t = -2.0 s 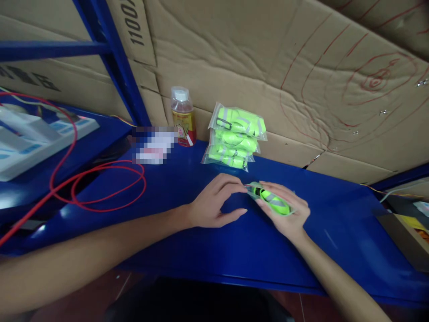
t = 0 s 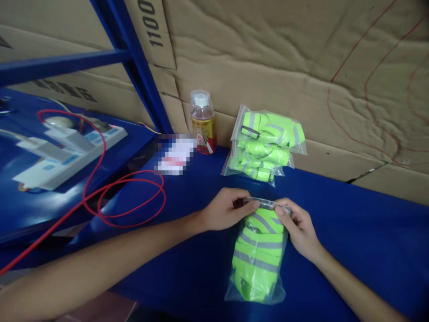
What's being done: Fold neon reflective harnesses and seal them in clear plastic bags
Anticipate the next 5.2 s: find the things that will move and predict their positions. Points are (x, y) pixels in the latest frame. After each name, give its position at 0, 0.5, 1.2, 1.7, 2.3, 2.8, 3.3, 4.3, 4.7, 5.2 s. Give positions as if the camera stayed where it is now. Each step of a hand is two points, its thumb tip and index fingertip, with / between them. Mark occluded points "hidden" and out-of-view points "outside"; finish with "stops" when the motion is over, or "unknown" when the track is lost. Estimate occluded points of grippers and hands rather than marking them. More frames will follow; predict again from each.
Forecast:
neon reflective harness in clear zip bag: (259, 251) (257, 245) (255, 247) (258, 234) (260, 229) (252, 226) (251, 223) (260, 238) (257, 233) (256, 249)
left hand: (261, 205)/(249, 213) (260, 200)/(250, 198) (260, 198)/(254, 203) (260, 205)/(252, 212) (259, 203)/(252, 210) (258, 186)/(254, 185) (256, 185)/(247, 184) (260, 196)/(254, 197) (254, 187)/(242, 191) (258, 197)/(244, 205)
right hand: (276, 209)/(272, 214) (276, 206)/(270, 210) (277, 205)/(269, 213) (275, 209)/(270, 216) (275, 206)/(272, 218) (281, 194)/(272, 200) (283, 200)/(271, 206) (290, 202)/(280, 212) (291, 204)/(281, 207) (288, 214)/(280, 213)

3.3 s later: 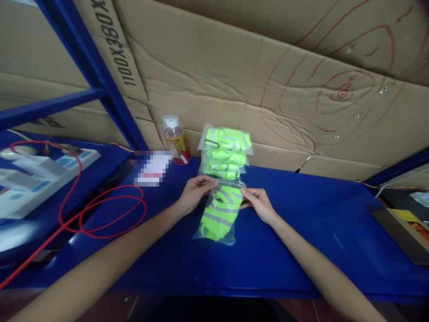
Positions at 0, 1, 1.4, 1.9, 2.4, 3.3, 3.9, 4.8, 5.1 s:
neon reflective harness in clear zip bag: (221, 212) (227, 221) (225, 218) (224, 228) (225, 232) (229, 234) (229, 243) (228, 253) (227, 255)
left hand: (221, 182)/(216, 184) (223, 189)/(222, 192) (219, 184)/(213, 189) (221, 190)/(215, 199) (225, 195)/(217, 204) (226, 197)/(221, 203) (229, 206)/(223, 212) (233, 213)/(229, 216) (232, 214)/(228, 219)
right hand: (241, 190)/(236, 197) (246, 190)/(242, 199) (247, 191)/(244, 196) (244, 198)/(242, 201) (240, 202)/(239, 205) (242, 200)/(239, 201) (238, 205)/(239, 208) (231, 214)/(233, 216) (230, 215)/(230, 217)

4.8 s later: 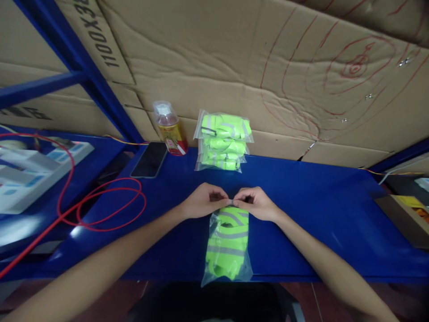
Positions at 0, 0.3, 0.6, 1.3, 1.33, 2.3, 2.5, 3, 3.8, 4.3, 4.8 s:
neon reflective harness in clear zip bag: (228, 241) (227, 243) (226, 242) (224, 245) (224, 245) (227, 224) (227, 224) (225, 219) (227, 235) (228, 229) (230, 187)
left hand: (232, 203)/(229, 206) (232, 204)/(228, 209) (197, 165)/(184, 180) (217, 182)/(204, 191) (221, 188)/(210, 194) (222, 189)/(211, 196) (222, 186)/(210, 195) (217, 183)/(200, 193) (228, 197)/(218, 203) (228, 191)/(217, 199) (210, 170)/(206, 179)
right hand: (231, 204)/(233, 206) (230, 205)/(230, 206) (231, 203)/(229, 204) (229, 207)/(232, 211) (229, 207)/(233, 211) (239, 191)/(237, 195) (240, 189)/(238, 193) (243, 188)/(240, 187) (236, 196)/(236, 197) (237, 191)/(232, 196) (249, 198)/(243, 169)

